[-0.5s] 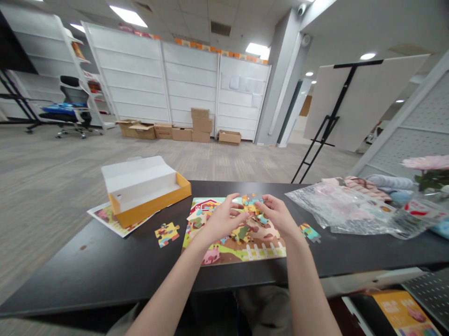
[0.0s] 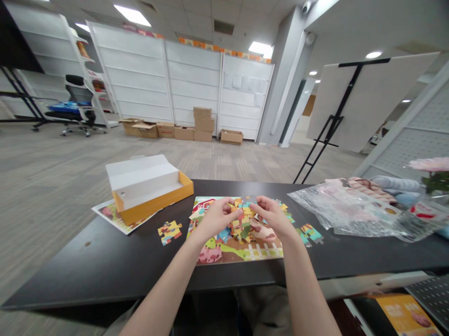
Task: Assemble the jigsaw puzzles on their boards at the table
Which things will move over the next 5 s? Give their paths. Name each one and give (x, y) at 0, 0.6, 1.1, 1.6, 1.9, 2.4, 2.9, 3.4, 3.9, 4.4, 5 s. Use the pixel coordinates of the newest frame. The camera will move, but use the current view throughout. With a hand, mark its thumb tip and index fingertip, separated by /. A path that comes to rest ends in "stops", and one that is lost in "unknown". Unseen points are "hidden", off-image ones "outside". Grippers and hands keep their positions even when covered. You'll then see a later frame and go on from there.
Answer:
blue-gray puzzle piece: (250, 207) (280, 203) stops
yellow patterned puzzle piece: (236, 209) (220, 201) (201, 220) (186, 238) (179, 229) (168, 218) (174, 219) hidden hidden hidden hidden
turquoise and cream striped puzzle piece: hidden (262, 215) (262, 215) (262, 215) (262, 215) (262, 215) (262, 214) (264, 205) (267, 202) (252, 203) (254, 200)
left hand: (244, 213)/(237, 211) (221, 208)/(217, 207) (209, 225)/(201, 228) (200, 230)/(183, 239) (185, 216)/(186, 221) (168, 213)/(170, 212) (176, 219)/(178, 213) (191, 215)/(192, 213) (195, 214)/(195, 212) stops
right hand: (249, 204)/(251, 207) (291, 205)/(290, 200) (289, 214)/(287, 212) (286, 212)/(285, 210) (287, 213)/(286, 211) (291, 215)/(289, 214) (259, 222)/(261, 210) (263, 212)/(265, 207) (265, 209)/(268, 203) (251, 210)/(251, 202) (252, 208)/(252, 200)

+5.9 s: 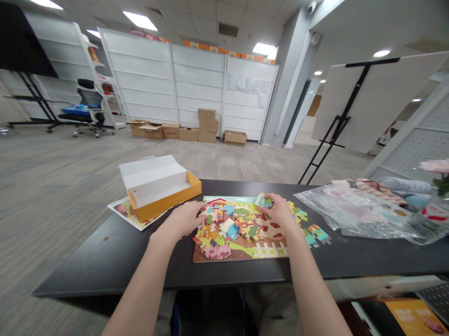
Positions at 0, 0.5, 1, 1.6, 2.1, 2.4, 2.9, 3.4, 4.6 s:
turquoise and cream striped puzzle piece: (264, 201) (270, 201) (271, 217) (271, 223) (290, 232) (290, 242) (295, 230) (286, 230) (308, 234)
left hand: (206, 214)/(204, 214) (206, 214)/(205, 213) (208, 213)/(209, 211) (259, 227)/(258, 225) (271, 233)/(271, 223) (274, 233)/(273, 224) (269, 245)/(264, 230) (268, 251)/(266, 231) (268, 258)/(264, 235)
right hand: (262, 207)/(264, 200) (268, 207)/(271, 200) (273, 224)/(271, 213) (279, 232)/(277, 223) (293, 236)/(293, 229) (292, 247)/(291, 234) (294, 235)/(294, 226) (287, 235)/(286, 227) (313, 230)/(314, 231)

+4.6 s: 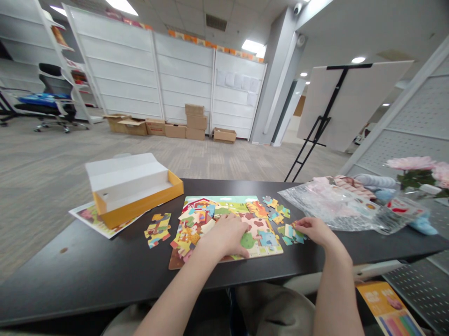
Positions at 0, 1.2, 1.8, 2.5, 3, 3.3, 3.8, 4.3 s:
orange and yellow puzzle piece: (257, 210) (253, 209) (256, 207) (267, 211) (270, 213) stops
left hand: (250, 259)/(248, 235) (246, 253)/(243, 234) (241, 244)/(238, 233) (220, 222)/(218, 217) (222, 241)/(221, 226) (228, 244)/(226, 229) (221, 237)/(225, 226) (223, 237)/(224, 225)
right hand: (295, 227)/(296, 228) (247, 212)/(245, 208) (253, 210)/(254, 210) (264, 214)/(263, 209) (233, 232)/(239, 229) (235, 235)/(237, 227) (259, 211)/(263, 212) (254, 213)/(256, 211)

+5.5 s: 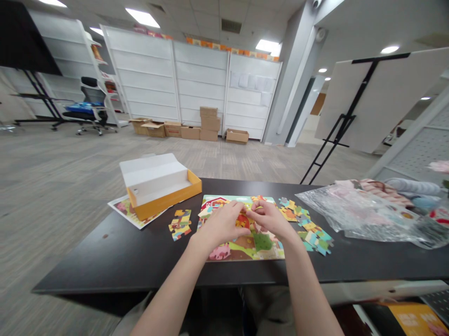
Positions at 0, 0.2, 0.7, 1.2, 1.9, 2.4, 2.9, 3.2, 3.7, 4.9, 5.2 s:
yellow puzzle piece with red arc: (242, 221) (236, 224) (228, 223) (228, 223) (228, 223) (215, 229) (190, 208) (185, 209) (178, 228) (171, 234) (169, 235)
left hand: (248, 231)/(245, 217) (240, 233)/(242, 219) (187, 223)/(178, 228) (188, 226)/(187, 218) (183, 225)/(184, 208) (225, 235)/(229, 213) (197, 215)/(197, 201) (192, 214)/(189, 200) (183, 238)/(182, 219) (201, 216)/(201, 210) (214, 213)/(211, 210)
right hand: (245, 211)/(253, 213) (239, 212)/(248, 214) (240, 206)/(248, 208) (231, 211)/(240, 212) (228, 212)/(236, 214) (224, 212)/(232, 215) (232, 206)/(236, 208) (237, 206)/(240, 206) (239, 210)/(241, 213) (242, 214)/(241, 218) (241, 224)/(241, 227)

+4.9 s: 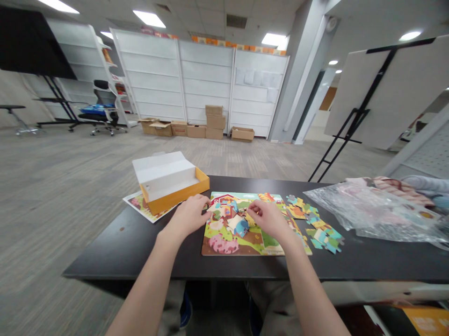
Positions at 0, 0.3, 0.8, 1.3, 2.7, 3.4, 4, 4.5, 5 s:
blue and cream puzzle piece: (239, 226) (239, 226) (243, 225) (239, 222) (232, 232) (216, 232) (200, 231) stops
left hand: (209, 211)/(209, 206) (222, 209)/(219, 206) (242, 235)/(247, 216) (234, 231)/(241, 214) (233, 246)/(238, 226) (240, 227)/(240, 221) (242, 215)/(243, 205) (239, 208)/(240, 202) (238, 204)/(239, 195)
right hand: (249, 210)/(249, 214) (248, 220)/(248, 223) (256, 212)/(256, 216) (255, 230)/(254, 212) (258, 219)/(259, 210) (256, 219)/(257, 212) (258, 228)/(253, 217) (261, 222)/(257, 214) (256, 214)/(255, 209)

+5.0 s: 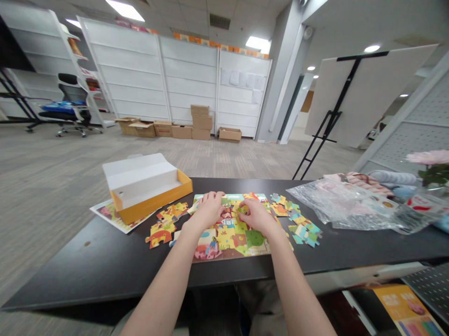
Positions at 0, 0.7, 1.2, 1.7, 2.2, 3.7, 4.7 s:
left hand: (222, 206)/(223, 196) (222, 225)/(219, 220) (218, 221)/(218, 216) (221, 218)/(221, 214) (222, 219)/(219, 214) (188, 203)/(193, 198) (193, 213)/(196, 204)
right hand: (241, 214)/(239, 210) (246, 228)/(242, 221) (247, 223)/(241, 218) (257, 203)/(250, 203) (260, 202)/(256, 197) (274, 206)/(272, 205) (244, 213)/(241, 212)

